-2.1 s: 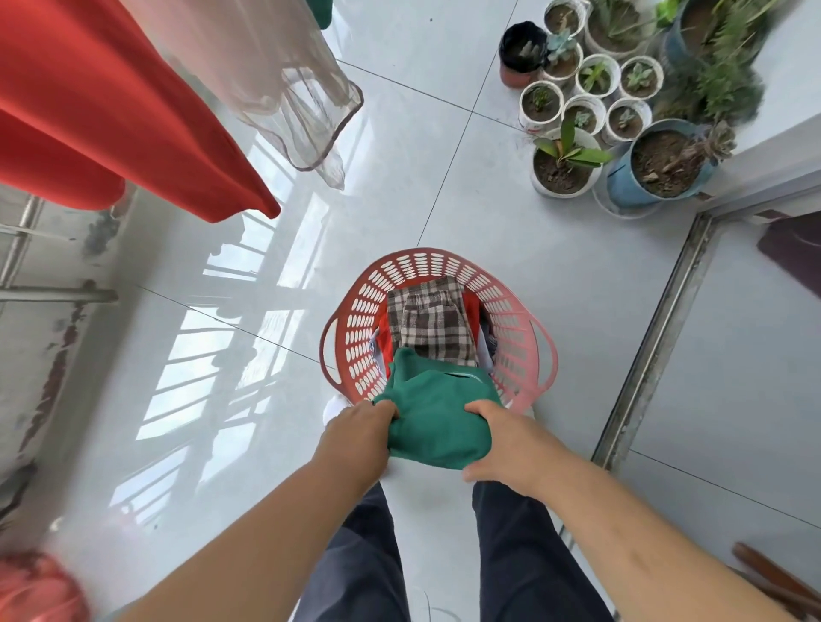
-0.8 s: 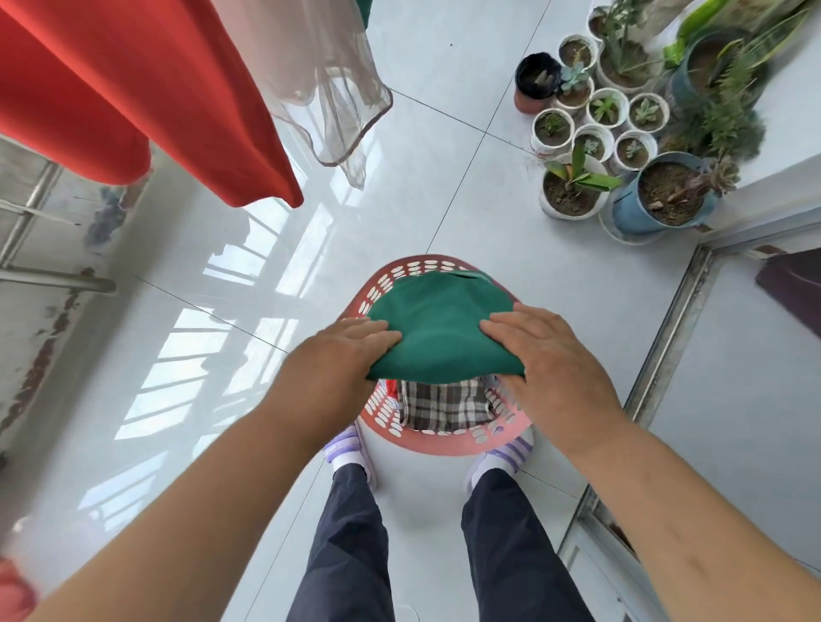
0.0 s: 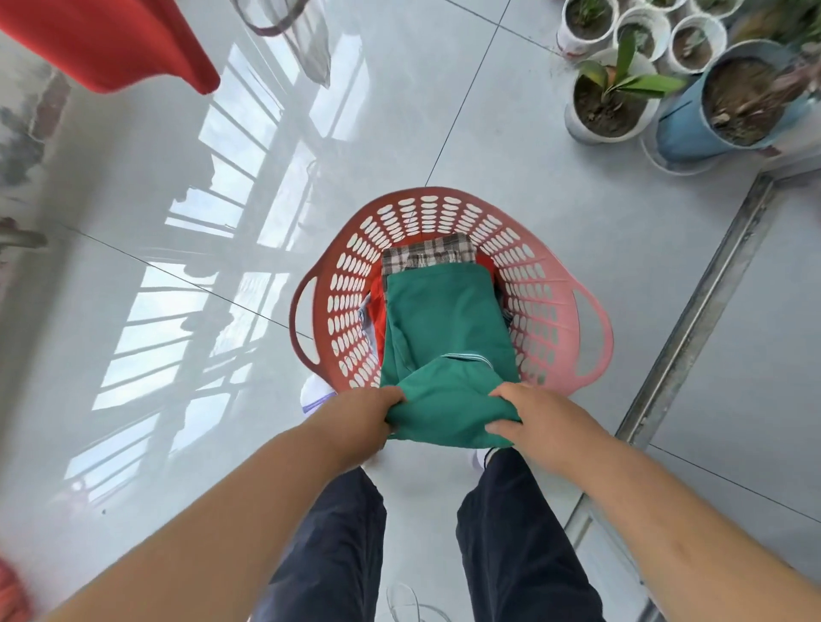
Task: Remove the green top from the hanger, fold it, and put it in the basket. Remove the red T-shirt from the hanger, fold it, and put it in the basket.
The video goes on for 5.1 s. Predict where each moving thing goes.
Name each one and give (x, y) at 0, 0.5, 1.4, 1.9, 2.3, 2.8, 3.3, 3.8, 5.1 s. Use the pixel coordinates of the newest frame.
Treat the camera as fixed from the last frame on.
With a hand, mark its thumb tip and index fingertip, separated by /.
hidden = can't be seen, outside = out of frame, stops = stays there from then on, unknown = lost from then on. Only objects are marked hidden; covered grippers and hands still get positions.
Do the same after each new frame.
green top: (446, 353) (444, 334) (443, 328) (445, 323) (446, 324) (446, 324) (446, 324) (446, 324) hidden
pink plastic laundry basket: (446, 301) (446, 301) (446, 301) (446, 301) (446, 301) (449, 323) (512, 260) (570, 203) hidden
left hand: (386, 422)/(400, 414) (401, 307)/(390, 293) (399, 374)/(387, 358) (385, 369)/(381, 353) (384, 361)/(371, 327) (336, 305)/(318, 319) (406, 214)/(400, 233) (491, 169)/(484, 176) unknown
right hand: (484, 422)/(485, 400) (459, 295)/(484, 285) (480, 382)/(497, 375) (491, 267)/(488, 280) (508, 329)/(508, 318) (584, 343)/(577, 336) (656, 272)/(641, 270) (689, 252)/(672, 236) unknown

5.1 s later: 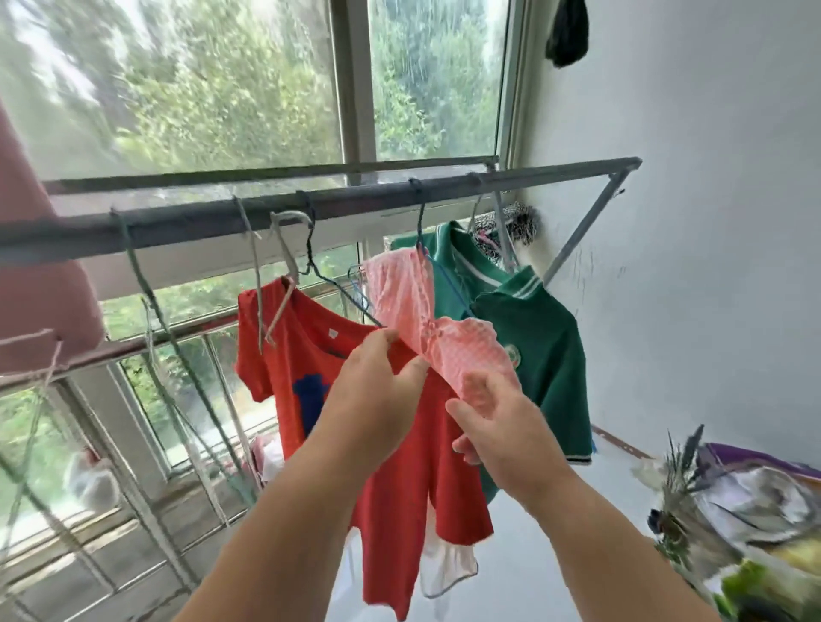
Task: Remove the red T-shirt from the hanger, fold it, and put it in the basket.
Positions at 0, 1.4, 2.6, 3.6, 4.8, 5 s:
red T-shirt with blue print: (385, 449) (456, 429) (515, 476) (590, 538) (640, 549) (628, 549)
blue wire hanger: (327, 285) (385, 273) (476, 233) (456, 281) stops
left hand: (424, 352)/(399, 320) (436, 297)/(435, 303) (464, 323)/(475, 321) (589, 447)/(599, 418) (560, 486)/(557, 471) (541, 486)/(528, 475)
right hand: (451, 398)/(459, 369) (521, 380)/(507, 383) (551, 376)/(539, 393) (603, 438)/(607, 439) (747, 420)/(732, 425) (743, 427)/(734, 434)

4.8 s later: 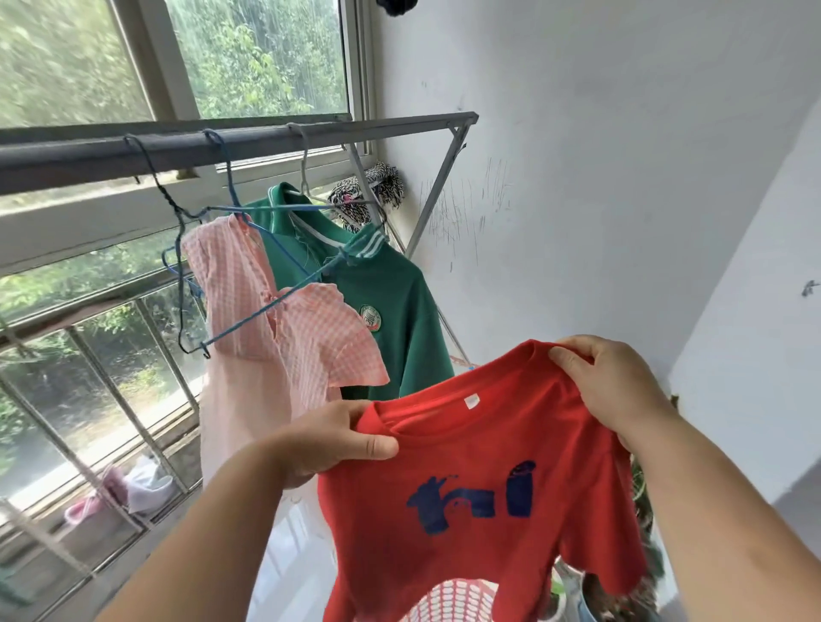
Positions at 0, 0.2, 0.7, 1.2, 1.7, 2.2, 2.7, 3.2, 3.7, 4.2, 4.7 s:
red T-shirt with blue print: (481, 481) (472, 484) (453, 509) (445, 504) (451, 474) (435, 477) (429, 484) (434, 470) (436, 475) (477, 442) (476, 448)
left hand: (401, 448)/(406, 431) (386, 452)/(381, 442) (417, 417)/(399, 415) (433, 408)/(417, 416) (403, 367)/(388, 402) (447, 367)/(446, 394) (444, 372)/(448, 385) (430, 378)/(444, 384) (425, 405)/(446, 396) (394, 408)/(391, 386) (371, 394)/(393, 398)
right hand: (550, 345)/(541, 351) (549, 352)/(543, 359) (467, 384)/(465, 392) (448, 390)/(451, 393) (484, 360)/(491, 374) (443, 363)/(445, 364) (462, 370)/(439, 358) (454, 378)/(459, 376) (463, 360)/(472, 367) (489, 328)/(500, 332) (502, 329)/(514, 330)

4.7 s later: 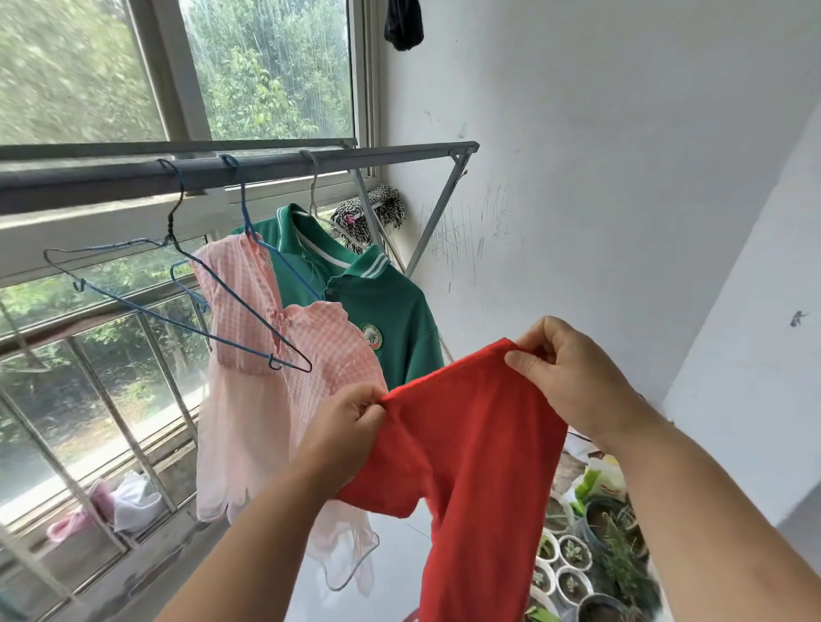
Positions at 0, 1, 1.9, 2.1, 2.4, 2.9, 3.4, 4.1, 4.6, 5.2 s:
red T-shirt with blue print: (475, 468) (442, 513) (472, 483) (474, 473) (474, 477) (470, 465) (472, 467) (474, 502) (479, 507) (478, 526)
left hand: (372, 412)/(394, 416) (378, 408)/(391, 399) (422, 495)/(430, 498) (419, 500)/(432, 502) (403, 496)/(422, 507) (403, 472)/(423, 459) (425, 500)/(450, 485) (398, 453)/(409, 449) (392, 443)/(399, 448) (406, 482)/(413, 489)
right hand: (502, 351)/(513, 353) (413, 402)/(439, 415) (468, 359)/(474, 377) (469, 344)/(474, 365) (474, 344)/(479, 362) (491, 341)/(500, 363) (478, 353)/(483, 369) (513, 389)/(507, 403) (529, 426)/(520, 427) (507, 394)/(507, 386)

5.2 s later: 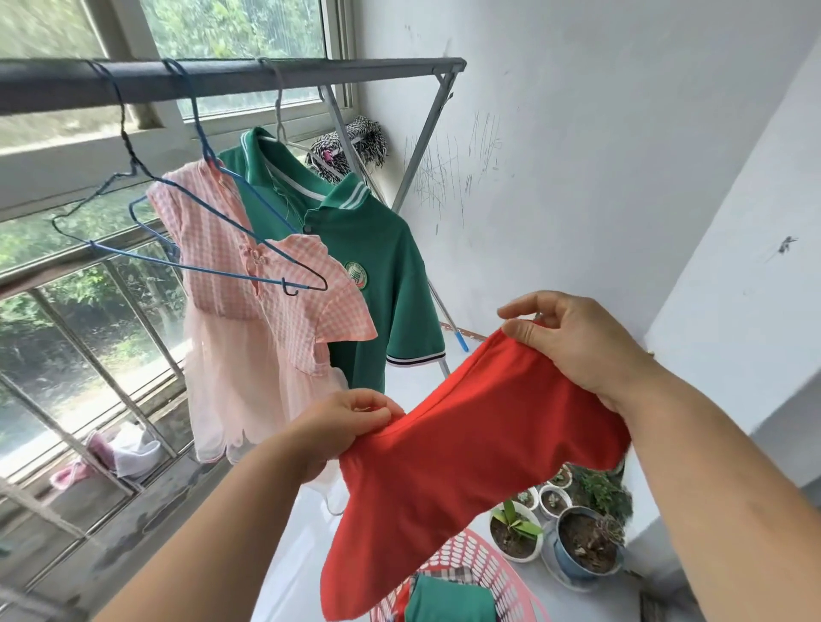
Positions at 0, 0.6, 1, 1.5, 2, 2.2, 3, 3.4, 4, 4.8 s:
red T-shirt with blue print: (468, 449) (476, 412) (435, 457) (427, 450) (416, 435) (404, 424) (433, 455) (450, 431) (430, 463) (456, 494)
left hand: (396, 413)/(404, 420) (439, 417)/(446, 423) (426, 422)/(422, 434) (405, 355)/(426, 370) (414, 354)/(406, 379) (404, 345)/(414, 359) (392, 348)/(409, 354) (402, 363)/(404, 361) (411, 400)/(406, 363) (397, 434)/(406, 405)
right hand: (497, 321)/(497, 313) (502, 319)/(505, 298) (540, 416)/(537, 407) (480, 369)/(460, 420) (479, 381)/(482, 392) (471, 378)/(464, 424) (484, 387)/(446, 401) (480, 391)/(467, 382) (471, 421)/(515, 357) (488, 446)/(515, 445)

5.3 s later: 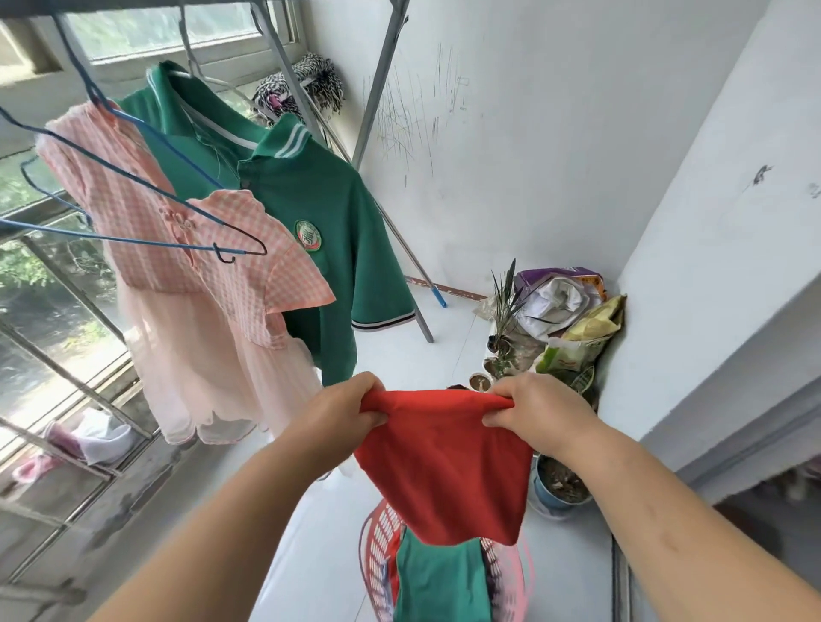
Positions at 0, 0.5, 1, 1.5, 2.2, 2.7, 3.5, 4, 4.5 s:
red T-shirt with blue print: (445, 462) (443, 475) (425, 472) (435, 539) (443, 569) (445, 577) (442, 585) stops
left hand: (383, 412)/(383, 403) (400, 459)/(405, 444) (390, 473)/(395, 458) (400, 559)/(407, 546) (413, 571)/(415, 555) (413, 551)/(398, 543) (399, 576)/(397, 572) (400, 546)/(398, 548) (398, 497)/(403, 499)
right hand: (479, 415)/(480, 411) (484, 452)/(487, 457) (465, 464)/(456, 463) (479, 579)/(462, 564) (475, 580)/(469, 573) (472, 547)/(475, 546) (482, 576)/(483, 564) (489, 548)/(484, 543) (462, 478)/(460, 476)

